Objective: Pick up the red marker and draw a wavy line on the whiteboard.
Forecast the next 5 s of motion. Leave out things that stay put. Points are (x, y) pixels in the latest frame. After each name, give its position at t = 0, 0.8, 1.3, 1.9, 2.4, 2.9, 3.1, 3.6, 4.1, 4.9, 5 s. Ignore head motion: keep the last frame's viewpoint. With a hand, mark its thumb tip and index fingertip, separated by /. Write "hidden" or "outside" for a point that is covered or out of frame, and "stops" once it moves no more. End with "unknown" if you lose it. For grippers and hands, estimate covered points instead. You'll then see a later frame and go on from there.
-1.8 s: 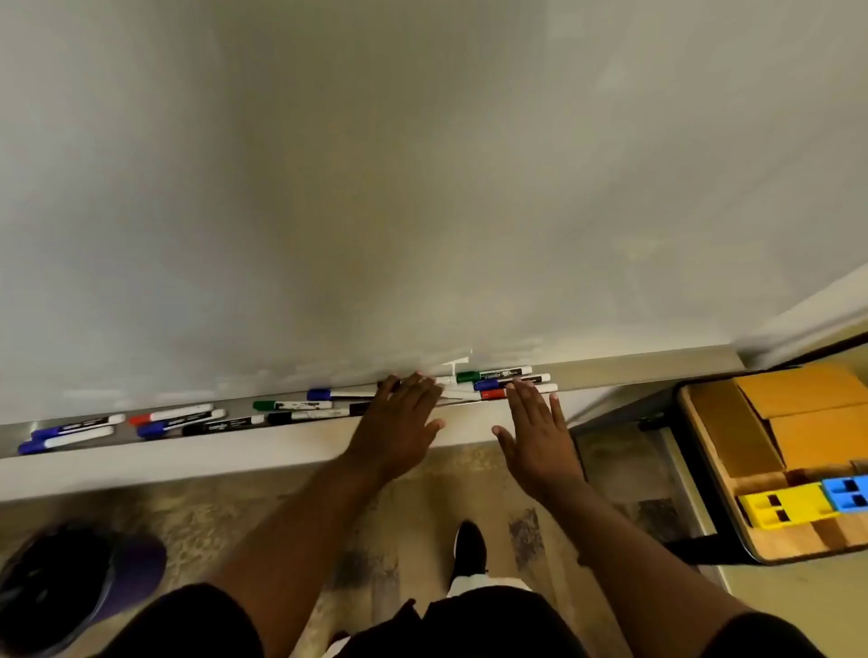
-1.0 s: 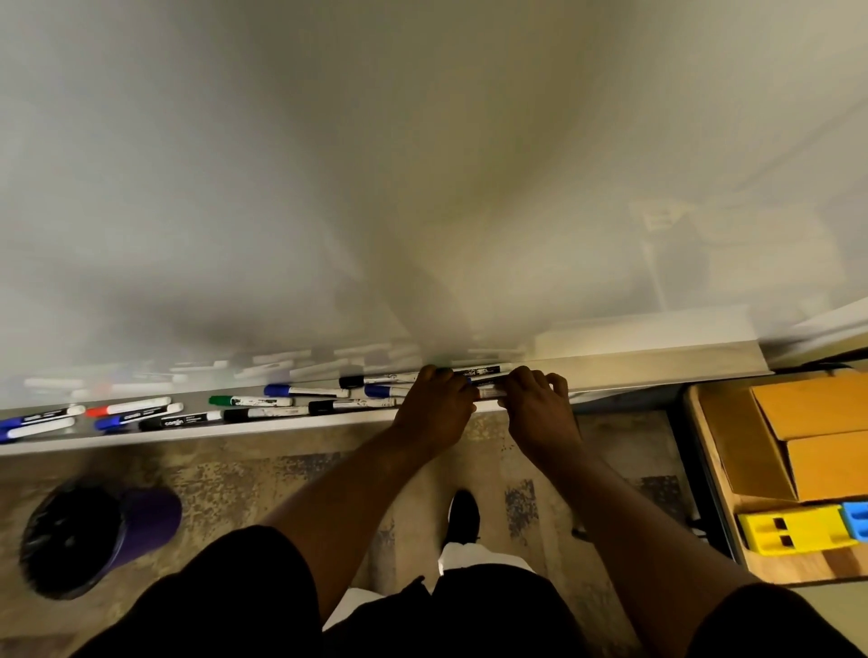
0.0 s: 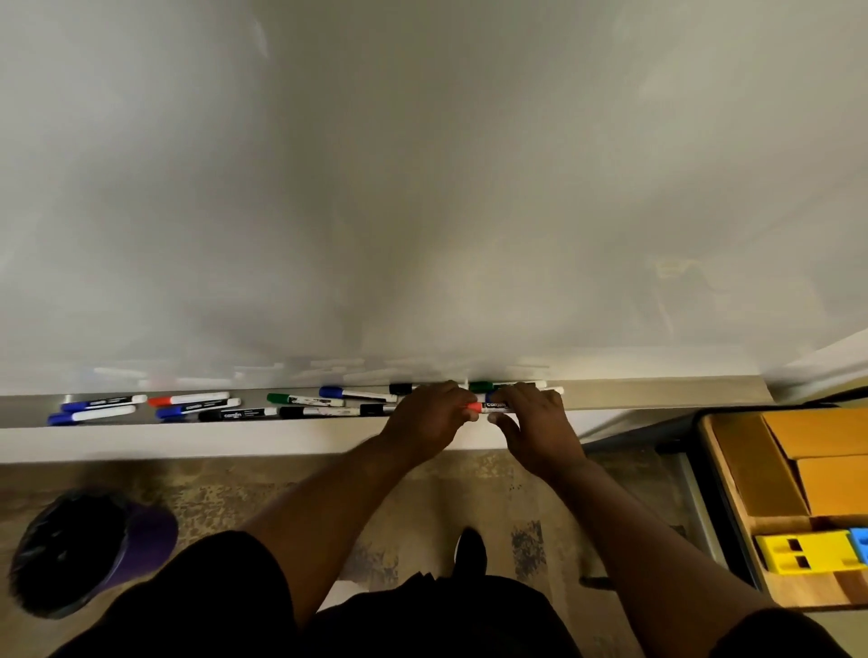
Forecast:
red marker: (496, 407) (278, 444) (254, 393) hidden hidden hidden outside outside (136, 248) (188, 328) (191, 337)
red marker cap: (473, 407) (234, 452) (112, 391) hidden hidden hidden hidden hidden outside (136, 318) (134, 336)
left hand: (474, 408)/(476, 403) (230, 454)/(250, 441) (122, 395)/(134, 365) unknown
right hand: (491, 415)/(494, 402) (246, 459)/(270, 450) (218, 407)/(228, 386) unknown

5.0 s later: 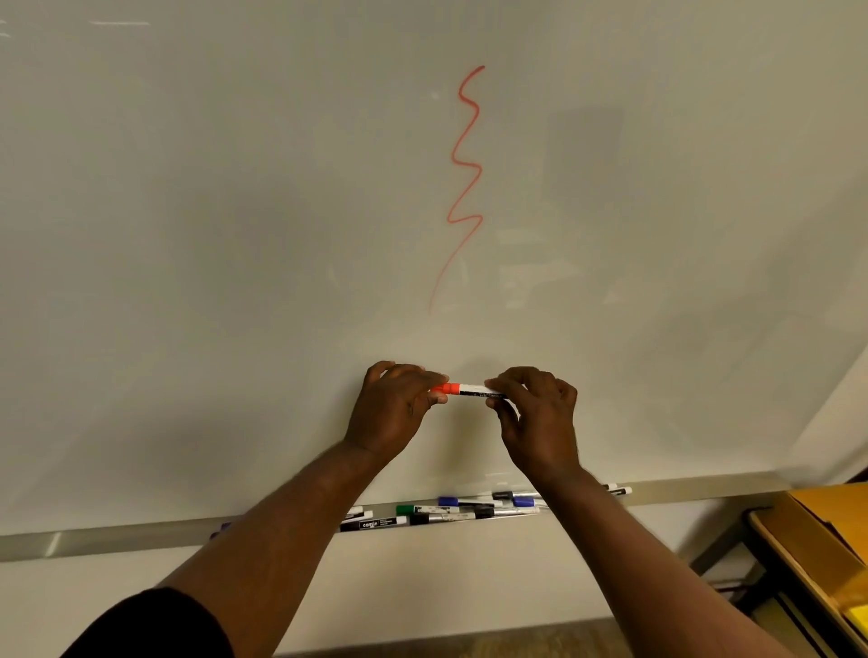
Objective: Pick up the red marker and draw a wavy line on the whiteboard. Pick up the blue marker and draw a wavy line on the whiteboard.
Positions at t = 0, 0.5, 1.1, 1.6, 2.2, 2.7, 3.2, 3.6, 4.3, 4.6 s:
red marker: (469, 389) (468, 401) (500, 421) (588, 436) (659, 470) (674, 487) (665, 494) stops
red marker cap: (445, 388) (445, 400) (476, 418) (561, 441) (633, 475) (654, 490) (645, 495) stops
left hand: (441, 395)/(441, 376) (439, 409)/(439, 395) (472, 423)/(473, 409) (560, 446)/(554, 434) (648, 504)/(617, 467) (678, 523)/(634, 479) (654, 485)/(627, 485) (648, 476)/(624, 477) (590, 499)/(583, 490) (585, 500)/(581, 492)
right hand: (496, 399)/(491, 383) (493, 408)/(485, 393) (529, 433)/(524, 411) (628, 439)/(622, 428) (703, 479)/(695, 461) (703, 493)/(700, 478) (714, 481)/(703, 478) (700, 477)/(691, 471) (636, 495)/(626, 489) (631, 499)/(617, 492)

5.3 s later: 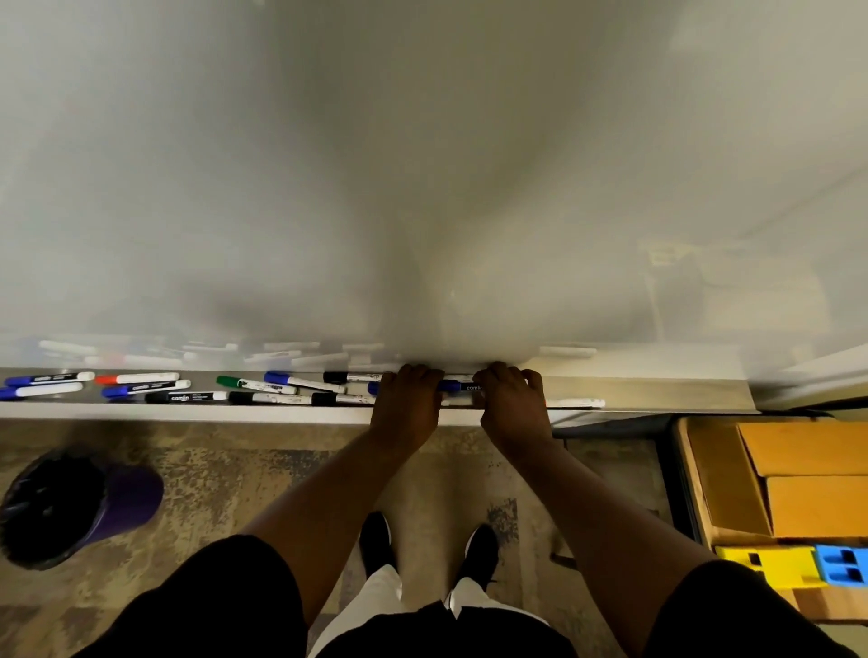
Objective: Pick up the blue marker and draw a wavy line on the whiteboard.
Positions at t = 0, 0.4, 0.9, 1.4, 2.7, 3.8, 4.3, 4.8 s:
blue marker with black-and-white barrel: (469, 387) (458, 383) (419, 418) (392, 468) hidden hidden outside outside
blue marker cap: (449, 387) (435, 381) (395, 414) (325, 457) hidden hidden hidden outside
left hand: (436, 397)/(437, 381) (426, 392)/(428, 382) (385, 427)/(395, 414) (312, 486)/(317, 465) unknown
right hand: (499, 413)/(480, 385) (460, 397)/(462, 380) (385, 432)/(408, 419) (356, 491)/(378, 475) unknown

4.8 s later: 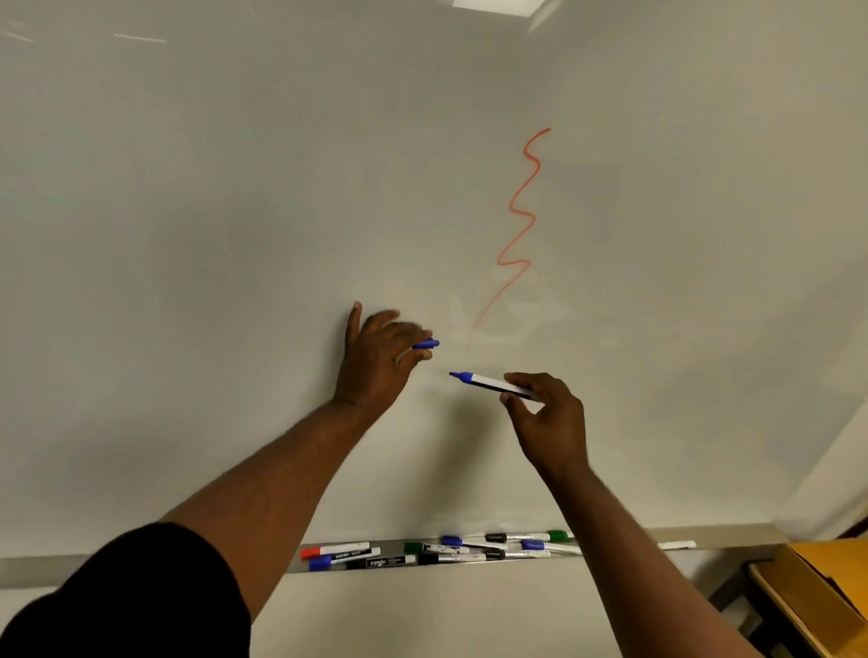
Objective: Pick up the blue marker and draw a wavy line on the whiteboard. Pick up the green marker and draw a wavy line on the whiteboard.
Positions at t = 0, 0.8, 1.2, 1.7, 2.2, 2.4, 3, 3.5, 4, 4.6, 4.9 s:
blue marker with black-and-white barrel: (498, 385) (487, 468) (411, 553) (231, 650) outside outside outside hidden hidden hidden hidden
blue marker cap: (426, 345) (417, 470) (374, 563) outside outside outside hidden hidden hidden hidden hidden
left hand: (426, 357)/(426, 338) (426, 485)/(421, 461) (378, 582)/(376, 556) outside outside outside outside outside/(97, 639) outside/(312, 597) (516, 614)/(497, 553) (556, 578)/(540, 534)
right hand: (507, 400)/(509, 380) (494, 479)/(491, 460) (429, 559)/(421, 539) (260, 654)/(248, 644) outside outside outside/(41, 656) outside/(197, 611) (363, 652)/(381, 597) (551, 598)/(562, 559) (584, 567)/(585, 551)

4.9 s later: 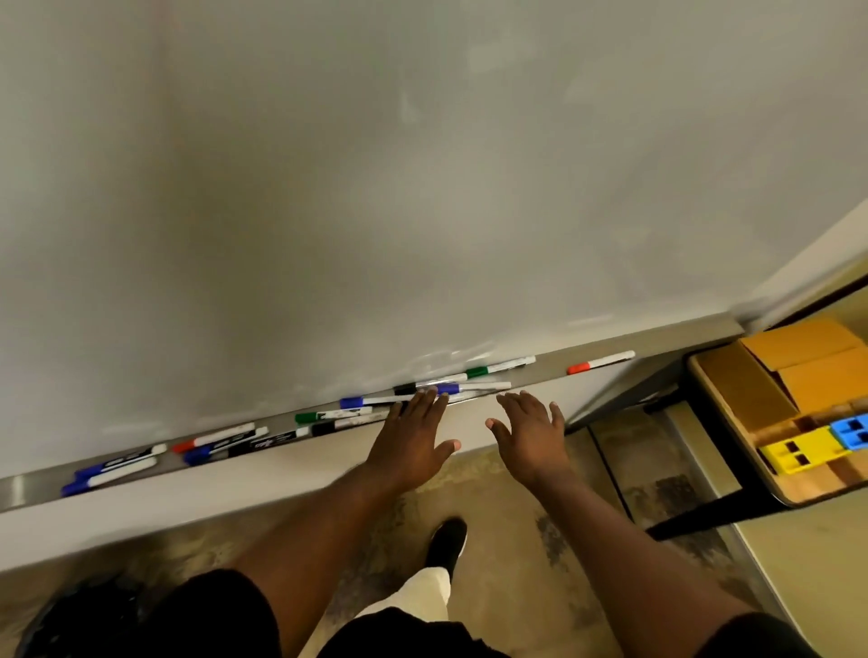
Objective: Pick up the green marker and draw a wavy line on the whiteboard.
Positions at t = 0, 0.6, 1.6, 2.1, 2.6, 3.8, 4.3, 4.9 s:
blue marker with white barrel: (473, 387) (470, 387) (465, 417) (418, 500) (335, 468) hidden hidden outside
blue marker cap: (448, 388) hidden (441, 410) (399, 459) (298, 423) outside outside outside
left hand: (457, 438)/(444, 390) (463, 417)/(456, 379) (448, 429)/(450, 420) (396, 528)/(400, 511) (258, 510)/(261, 490) unknown
right hand: (493, 418)/(500, 395) (496, 393)/(483, 384) (457, 427)/(462, 415) (403, 531)/(405, 507) (309, 500)/(314, 477) unknown

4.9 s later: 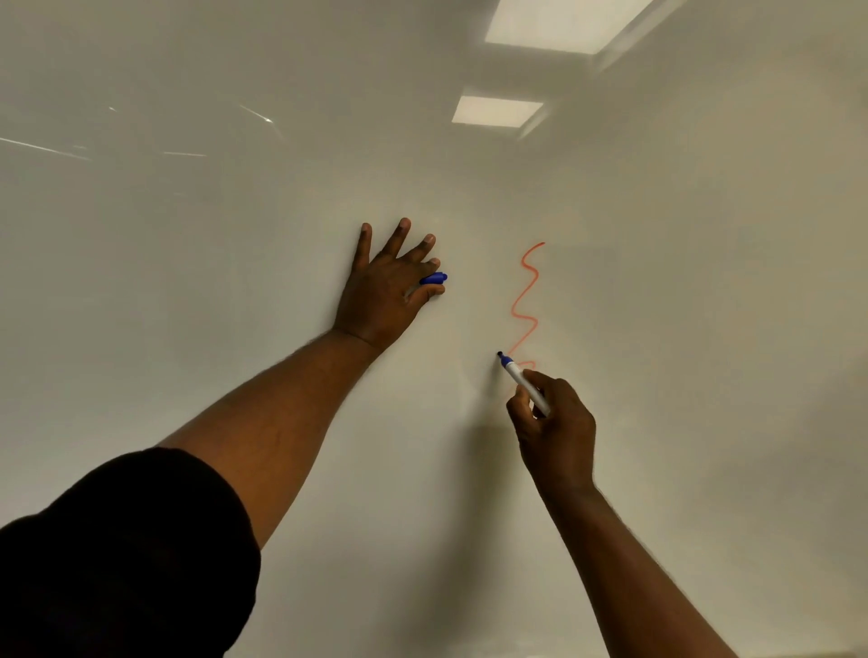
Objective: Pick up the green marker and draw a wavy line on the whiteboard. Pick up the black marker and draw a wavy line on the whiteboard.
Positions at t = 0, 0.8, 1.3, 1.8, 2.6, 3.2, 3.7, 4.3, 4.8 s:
blue marker with white barrel: (525, 384) (493, 506) (458, 570) (441, 636) outside outside outside outside hidden
blue marker cap: (434, 278) (417, 400) (404, 555) (392, 648) outside outside outside hidden hidden
left hand: (436, 286)/(432, 260) (419, 417)/(418, 396) (406, 567)/(403, 538) outside/(395, 643) outside outside outside outside outside
right hand: (520, 403)/(517, 384) (493, 517)/(488, 497) (476, 587)/(469, 564) (470, 653)/(458, 622) outside outside outside outside outside

